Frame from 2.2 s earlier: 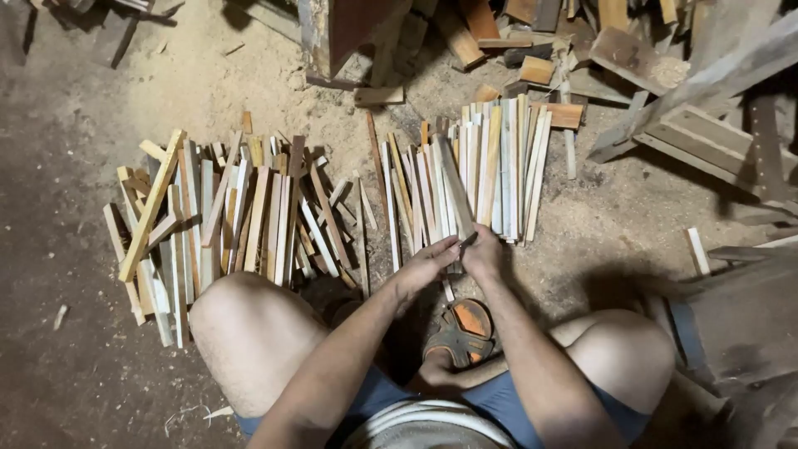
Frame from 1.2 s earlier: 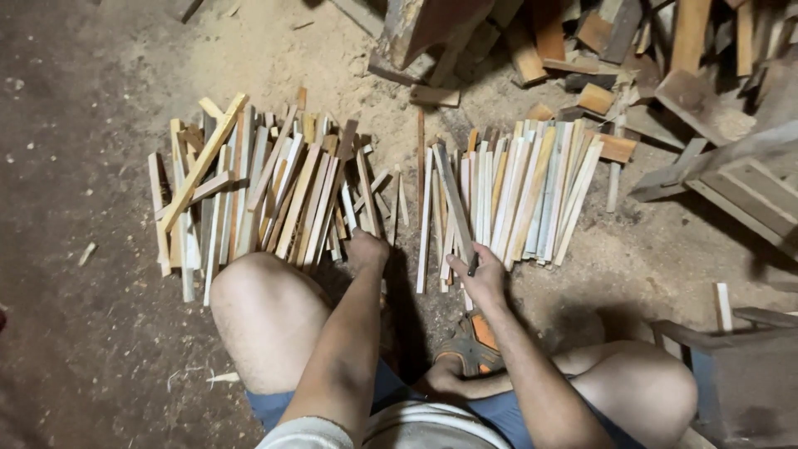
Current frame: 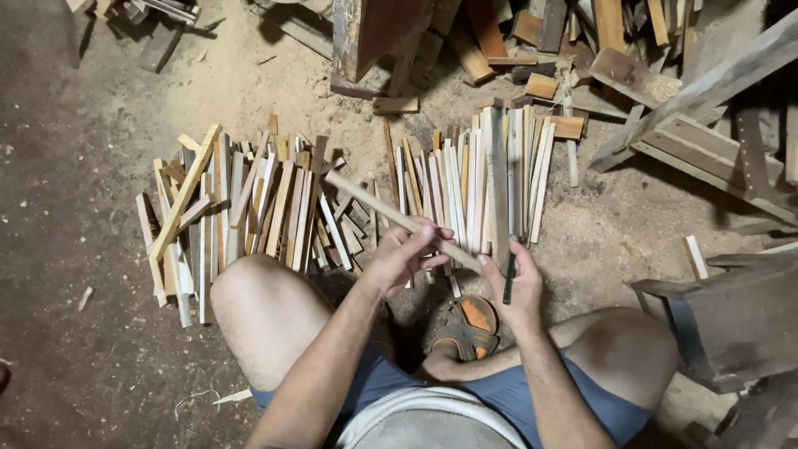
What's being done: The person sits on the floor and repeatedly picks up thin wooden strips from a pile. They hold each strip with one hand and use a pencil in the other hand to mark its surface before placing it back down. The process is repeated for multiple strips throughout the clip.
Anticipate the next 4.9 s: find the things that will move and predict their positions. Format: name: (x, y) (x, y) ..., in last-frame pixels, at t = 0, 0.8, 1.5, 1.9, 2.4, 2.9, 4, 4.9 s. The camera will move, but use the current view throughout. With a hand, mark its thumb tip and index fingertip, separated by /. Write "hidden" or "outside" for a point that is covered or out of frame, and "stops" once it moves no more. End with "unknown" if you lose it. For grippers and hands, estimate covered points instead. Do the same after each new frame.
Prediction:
wooden template board with end block: (496, 185) (414, 227) (401, 239) (409, 242) (418, 252) (420, 249) (418, 244) (462, 191)
dark green pencil: (509, 277) (475, 290) (469, 295) (487, 297) (472, 243) (493, 254) (494, 247) (477, 250)
tan wooden strip: (403, 221) (404, 223) (404, 224) (413, 228) (422, 235) (428, 231) (420, 228) (435, 188)
left hand: (432, 226)/(433, 225) (461, 261)/(457, 244) (461, 264)/(457, 242) (458, 262)/(456, 241) (462, 289)/(465, 273) (462, 286)/(463, 268) (451, 278)/(454, 257) (455, 226)/(453, 221)
right hand: (478, 260)/(505, 241) (452, 280)/(467, 253) (452, 282)/(463, 260) (472, 271)/(487, 243) (450, 210)/(420, 214) (460, 223)/(438, 232) (464, 220)/(442, 235) (457, 245)/(479, 236)

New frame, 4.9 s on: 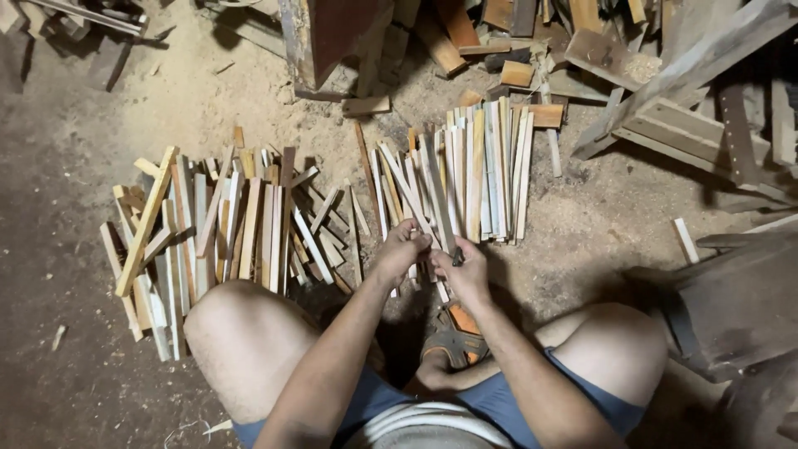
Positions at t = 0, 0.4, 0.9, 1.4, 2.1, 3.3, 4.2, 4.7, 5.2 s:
wooden template board with end block: (436, 196) (465, 181) (445, 184) (416, 196) (431, 188) (375, 246) (411, 263) (336, 237) (413, 275)
dark green pencil: (456, 256) (463, 241) (453, 247) (437, 255) (465, 273) (450, 306) (484, 273) (501, 268) (461, 259)
tan wooden strip: (407, 196) (441, 185) (412, 215) hidden hidden hidden hidden hidden hidden
cream-white wooden strip: (354, 239) (354, 239) (354, 239) (354, 239) (358, 220) (379, 237) (414, 250) (344, 225) (416, 258)
left hand: (430, 235)/(428, 229) (447, 235)/(444, 226) (408, 241)/(412, 242) (360, 272)/(357, 275) (385, 225)/(381, 214) (413, 268)/(409, 241) (426, 286)/(427, 266) (366, 244)/(360, 219) (449, 303)/(451, 300)
right hand: (435, 253)/(457, 240) (446, 238)/(471, 224) (438, 237)/(463, 219) (421, 244)/(442, 223) (441, 264)/(466, 229) (425, 284)/(446, 251) (451, 241)/(428, 252) (477, 251)/(467, 263) (432, 228)/(410, 228)

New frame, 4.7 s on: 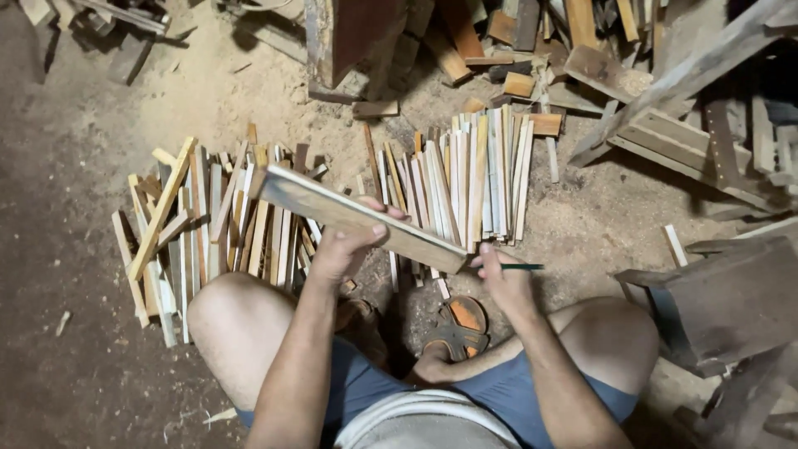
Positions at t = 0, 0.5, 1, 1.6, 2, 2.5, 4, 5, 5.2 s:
wooden template board with end block: (359, 221) (428, 262) (401, 231) (447, 200) (464, 192) (416, 203) (426, 220) (386, 251) (394, 254)
dark green pencil: (509, 266) (476, 245) (506, 269) (467, 248) (476, 251) (445, 253) (469, 304) (453, 305) (477, 305)
cream-white wooden strip: (368, 210) (432, 245) (409, 221) (437, 201) (450, 198) hidden hidden hidden hidden
pale pinkish wooden strip: hidden hidden hidden hidden hidden (378, 278) (393, 232) (394, 238) (403, 240)
left hand: (387, 229)/(382, 206) (461, 290)/(462, 287) (426, 244)/(424, 221) (466, 242)/(457, 233) (462, 234)/(457, 236) (372, 238)/(368, 241) (437, 261)/(434, 255) (439, 276)/(436, 251) (439, 284)/(439, 259)
right hand: (487, 248)/(476, 260) (452, 214)/(430, 215) (477, 242)/(466, 245) (447, 249)/(461, 234) (462, 244)/(480, 228) (420, 247)/(440, 232) (442, 288)/(465, 256) (432, 295)/(441, 273) (465, 280)/(473, 254)

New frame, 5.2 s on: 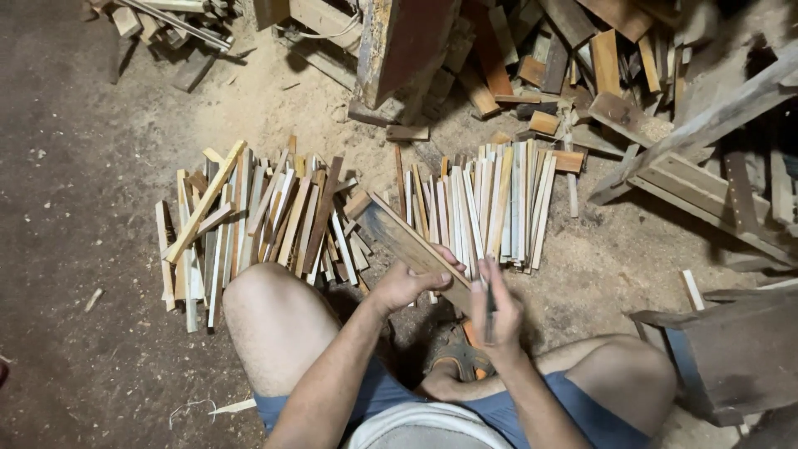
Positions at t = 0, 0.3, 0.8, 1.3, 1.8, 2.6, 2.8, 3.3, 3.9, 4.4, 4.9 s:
wooden template board with end block: (413, 252) (423, 265) (424, 258) (379, 230) (438, 273) (427, 216) (465, 201) (489, 199) (487, 199) (414, 217) (375, 227)
dark green pencil: (489, 306) (485, 269) (503, 282) (518, 285) (489, 247) (474, 288) (494, 273) (509, 258) (504, 250) (449, 262) (417, 266)
pale pinkish wooden strip: (421, 241) (435, 252) (430, 247) (386, 221) (444, 259) (443, 234) (442, 228) (466, 212) (458, 223) hidden hidden
left hand: (453, 283)/(454, 260) (463, 311)/(465, 288) (452, 290)/(452, 273) (422, 249)/(420, 229) (465, 311)/(467, 289) (450, 246)/(444, 233) (448, 242)/(449, 230) (472, 236)/(464, 228) (435, 244)/(438, 244) (320, 234)/(313, 236) (313, 233)/(311, 235)
right hand: (478, 281)/(487, 257) (466, 237)/(437, 235) (476, 249)/(455, 259) (499, 262)/(481, 275) (460, 214)/(437, 226) (439, 279)/(454, 258) (461, 262)/(471, 248) (477, 253)/(493, 242) (478, 244)/(502, 236) (416, 261)/(433, 244) (385, 275)/(398, 255)

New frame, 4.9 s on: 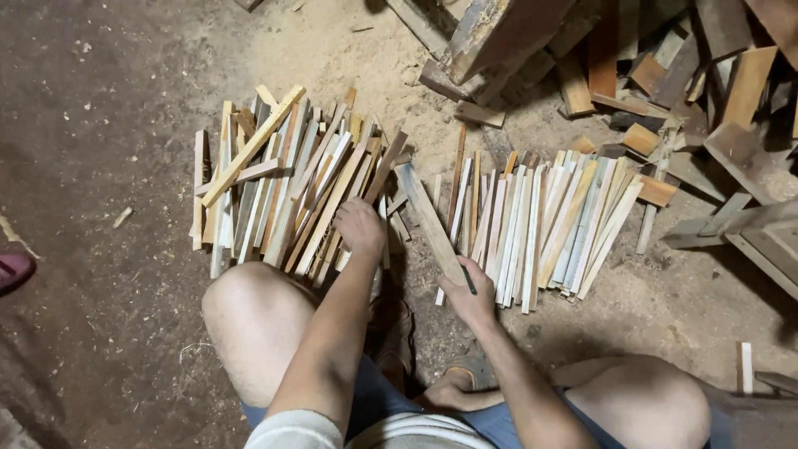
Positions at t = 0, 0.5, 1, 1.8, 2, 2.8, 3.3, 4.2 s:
wooden template board with end block: (430, 224) (480, 201) (518, 225) (454, 249) (455, 252) (479, 272) (476, 274) (481, 278)
dark green pencil: (468, 279) (506, 269) (540, 333) (514, 336) (516, 338) (583, 343) (562, 329) (592, 328)
yellow wooden strip with dark brown face: (377, 182) (450, 199) (458, 246) (476, 252) (477, 252) (503, 274) stops
left hand: (358, 207)/(355, 209) (455, 244)/(456, 234) (489, 277)/(487, 261) (514, 309)/(517, 277) (510, 309)/(514, 280) (504, 326)/(508, 305) (510, 322)/(515, 297) (512, 323)/(523, 294)
right hand: (431, 282)/(449, 260) (465, 261)/(484, 244) (502, 305)/(533, 282) (487, 317)/(507, 297) (488, 316)/(508, 297) (573, 307)/(551, 278) (532, 297)/(508, 294) (568, 285)/(540, 273)

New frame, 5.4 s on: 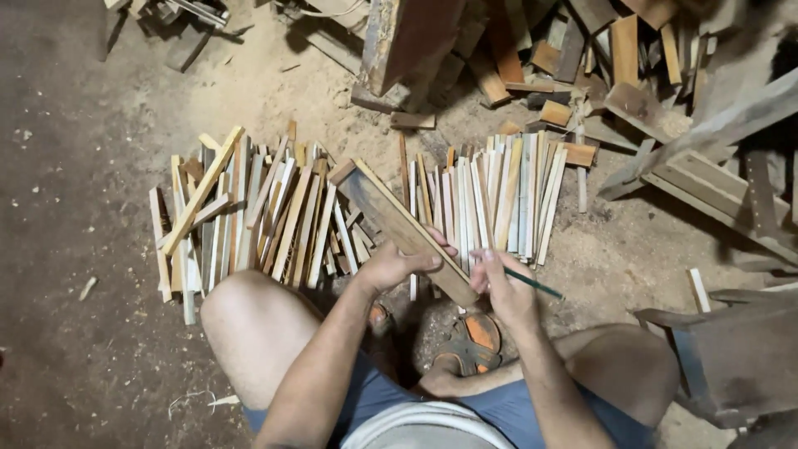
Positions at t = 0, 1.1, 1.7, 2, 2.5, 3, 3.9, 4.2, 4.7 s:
wooden template board with end block: (404, 234) (530, 201) (501, 195) (421, 210) (376, 223) (410, 219) (439, 218) (435, 212) (441, 217)
dark green pencil: (519, 276) (523, 261) (503, 261) (449, 264) (415, 268) (441, 262) (463, 262) stops
yellow wooden strip with dark brown face: (414, 224) (494, 199) (492, 212) stops
light beige wooden strip: hidden (329, 217) (329, 217) (329, 217) (321, 228) (395, 231) (398, 225) (399, 217) (412, 215)
left hand: (442, 265)/(445, 242) (507, 270)/(494, 248) (480, 249)/(474, 247) (376, 233)/(374, 231) (317, 244)/(316, 245) (378, 271)/(370, 272) (412, 260)/(406, 263) (417, 266)/(410, 267) (426, 255)/(421, 248)
right hand: (487, 246)/(470, 250) (510, 247)/(536, 241) (482, 246)/(508, 236) (420, 258)/(439, 238) (387, 276)/(400, 253) (404, 269)/(424, 251) (428, 262)/(450, 251) (425, 259)/(447, 247) (435, 260)/(455, 249)

